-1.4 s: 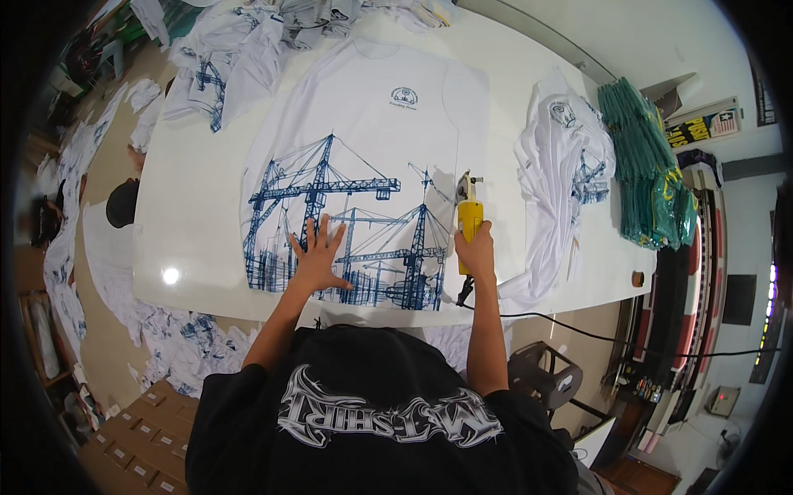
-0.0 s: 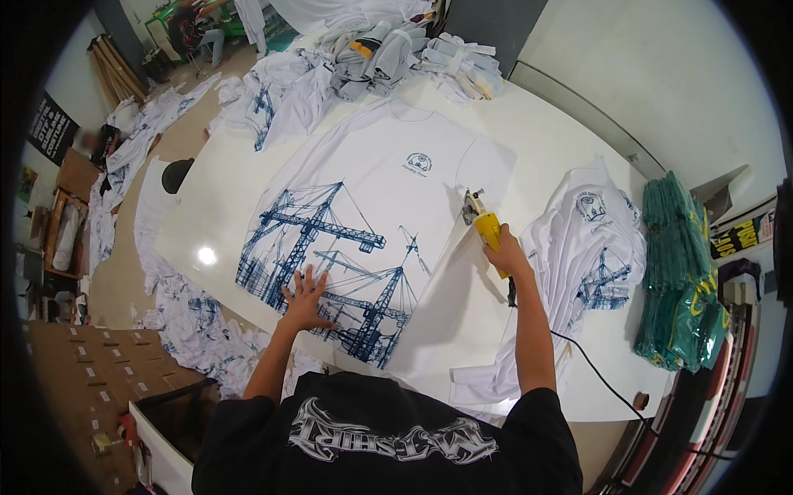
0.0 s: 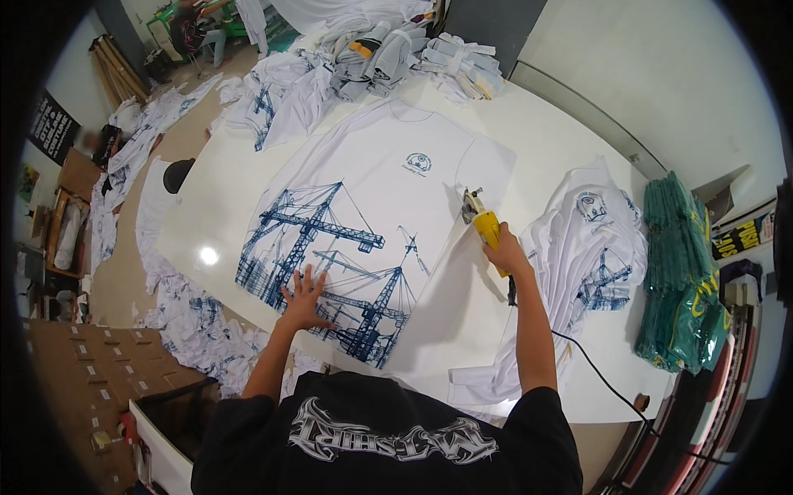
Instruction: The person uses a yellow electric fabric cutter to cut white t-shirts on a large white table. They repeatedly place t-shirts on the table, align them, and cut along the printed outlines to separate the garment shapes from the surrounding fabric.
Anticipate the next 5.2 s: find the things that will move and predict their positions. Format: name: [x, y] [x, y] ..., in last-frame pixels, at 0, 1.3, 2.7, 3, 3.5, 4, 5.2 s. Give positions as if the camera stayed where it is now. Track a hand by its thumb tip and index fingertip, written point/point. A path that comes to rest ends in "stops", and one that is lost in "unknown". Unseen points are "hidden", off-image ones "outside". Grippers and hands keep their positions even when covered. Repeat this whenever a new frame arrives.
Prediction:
yellow electric fabric cutter: [487, 228] [478, 202] [509, 161] [504, 254] [420, 353] [399, 348] [418, 280]
white shirt panel with crane print and small logo: [365, 229] [356, 220] [358, 203] [340, 221] [312, 227] [308, 242] [307, 237]
left hand: [333, 332]/[323, 274] [324, 325]/[328, 276] [375, 280]/[372, 236] [283, 297]/[302, 250] [337, 299]/[340, 245] [310, 314]/[327, 258] [311, 314]/[327, 259]
right hand: [486, 245]/[500, 232] [469, 213]/[490, 207] [498, 166]/[516, 173] [495, 259]/[506, 261] [408, 371]/[434, 362] [382, 366]/[408, 362] [405, 297]/[427, 295]

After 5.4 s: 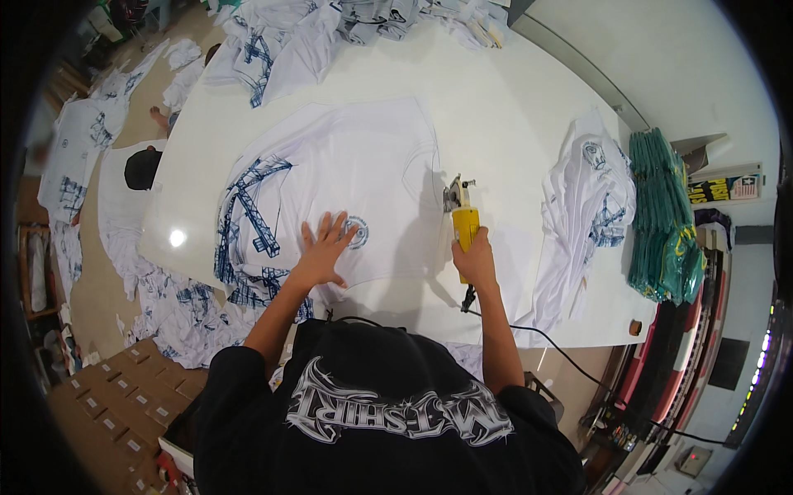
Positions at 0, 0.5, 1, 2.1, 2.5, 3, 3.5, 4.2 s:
yellow electric fabric cutter: [465, 223] [450, 232] [446, 197] [409, 120] [459, 155] [467, 282] [462, 284] [463, 263]
white shirt panel with crane print and small logo: [328, 202] [322, 214] [320, 215] [313, 211] [331, 172] [340, 173] [335, 177] hidden
left hand: [340, 289]/[353, 227] [302, 305]/[324, 246] [304, 305]/[325, 245] [304, 241]/[274, 221] [318, 135]/[299, 109] [338, 263]/[330, 211] [315, 283]/[312, 222] unknown
right hand: [457, 244]/[476, 236] [444, 254]/[462, 243] [440, 216]/[459, 207] [411, 131]/[421, 126] [454, 164]/[457, 164] [469, 303]/[485, 283] [464, 304]/[479, 280] [471, 281]/[477, 254]

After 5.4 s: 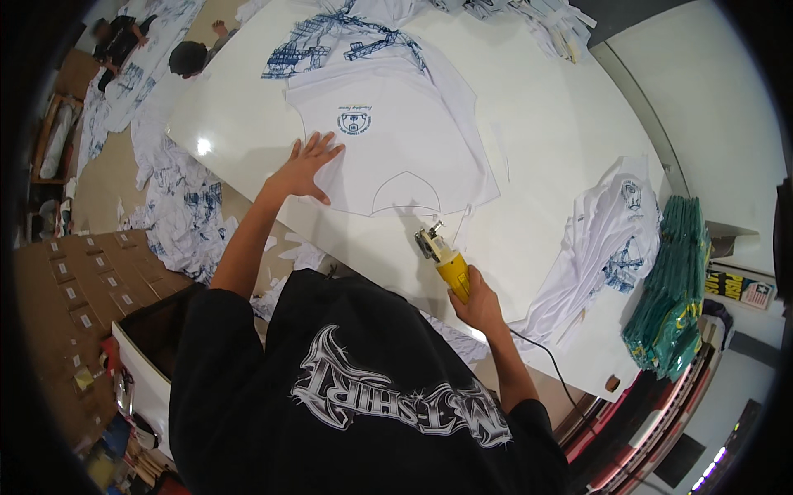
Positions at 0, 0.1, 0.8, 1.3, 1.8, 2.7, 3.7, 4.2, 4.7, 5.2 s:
yellow electric fabric cutter: [451, 269] [444, 275] [372, 273] [368, 258] [379, 249] [390, 255] [394, 216] [405, 208] [409, 205] [393, 296]
left hand: [321, 207]/[341, 148] [322, 205]/[341, 147] [324, 210]/[362, 163] [326, 210]/[363, 164] [326, 210]/[363, 165] [323, 207]/[361, 160] [329, 212]/[365, 166] unknown
right hand: [453, 293]/[469, 270] [443, 298]/[460, 278] [349, 289]/[376, 289] [345, 269]/[368, 277] [354, 257]/[376, 268] [375, 275]/[404, 266] [371, 226]/[394, 236] [383, 214]/[405, 227] [388, 209]/[412, 223] [380, 311]/[407, 306]

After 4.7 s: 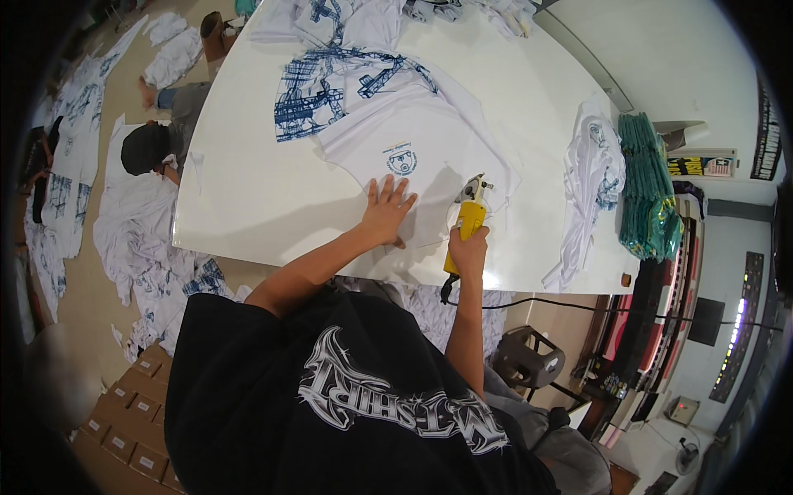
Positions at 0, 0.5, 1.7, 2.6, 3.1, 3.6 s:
yellow electric fabric cutter: [470, 218] [485, 292] [508, 232] [506, 213] [502, 200] [494, 192]
white shirt panel with crane print and small logo: [403, 141] [404, 141] [418, 147] [418, 142] [416, 143] [410, 143]
right hand: [455, 228]/[475, 231] [483, 308]/[496, 294] [508, 252]/[518, 237] [511, 231]/[517, 214] [511, 217]/[514, 198] [506, 207]/[507, 187]

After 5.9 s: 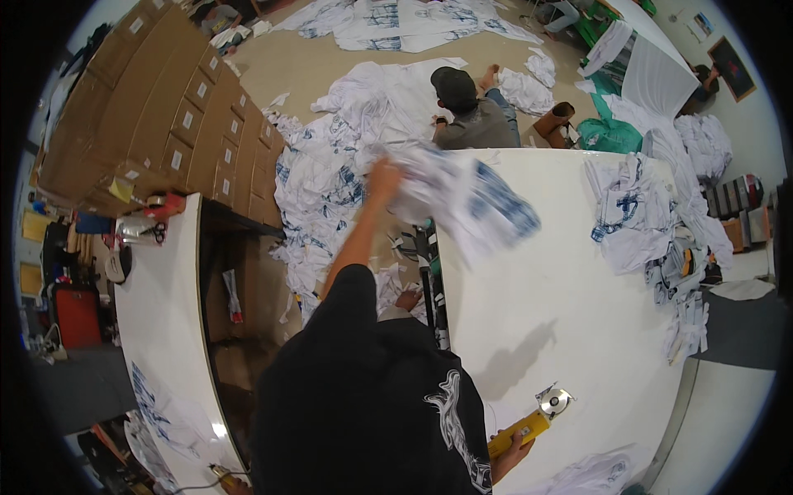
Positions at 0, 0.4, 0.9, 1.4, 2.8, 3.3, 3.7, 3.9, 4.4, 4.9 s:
yellow electric fabric cutter: [528, 424] [511, 418] [513, 480] outside outside stops
white fabric sheet with crane print and 131 badge: [592, 475] [592, 475] [592, 475] [592, 475] [606, 399] [576, 455] [669, 394] [663, 439] [595, 410] [582, 427]
left hand: [399, 173]/[386, 166] [340, 180]/[315, 168] [533, 357]/[553, 341] [509, 485]/[516, 484] [556, 322]/[549, 312] [522, 203]/[543, 197] [709, 103]/[720, 94] [663, 88]/[671, 69] [515, 226]/[536, 216] [521, 296]/[539, 275]
right hand: [522, 431]/[529, 426] [503, 423]/[510, 419] [498, 475]/[498, 473] outside [554, 435]/[562, 435] outside unknown

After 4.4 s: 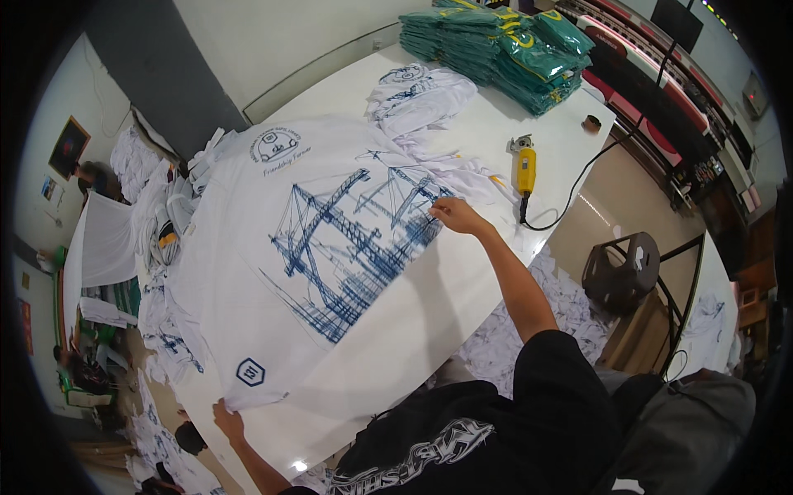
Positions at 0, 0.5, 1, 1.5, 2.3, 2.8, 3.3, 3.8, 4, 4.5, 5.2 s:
yellow electric fabric cutter: [525, 167] [525, 167] [525, 167] [520, 162] [459, 177] [497, 184] [490, 254] [444, 382] [433, 389] [411, 371] [371, 328]
white fabric sheet with crane print and 131 badge: [304, 247] [342, 229] [323, 235] [324, 246] [312, 253] [324, 262] [312, 286] [325, 294] [323, 298] [318, 304] [308, 306]
white fabric scrap with yellow marks: [471, 176] [471, 176] [466, 157] [510, 320] hidden hidden hidden hidden hidden hidden hidden
left hand: [233, 407]/[218, 394] [275, 374]/[255, 364] [270, 364]/[253, 360] [275, 370]/[255, 370] [275, 343]/[253, 355] [311, 379]/[281, 392] [318, 391]/[281, 393] [320, 408]/[274, 383] stops
right hand: [438, 207]/[440, 204] [480, 222]/[480, 215] [483, 183]/[487, 170] [515, 194]/[520, 194] [465, 187]/[466, 188] [497, 187]/[498, 192] [490, 270]/[488, 258] [455, 400]/[464, 378] [445, 408]/[455, 387] [419, 391]/[429, 369] [379, 347]/[389, 328]

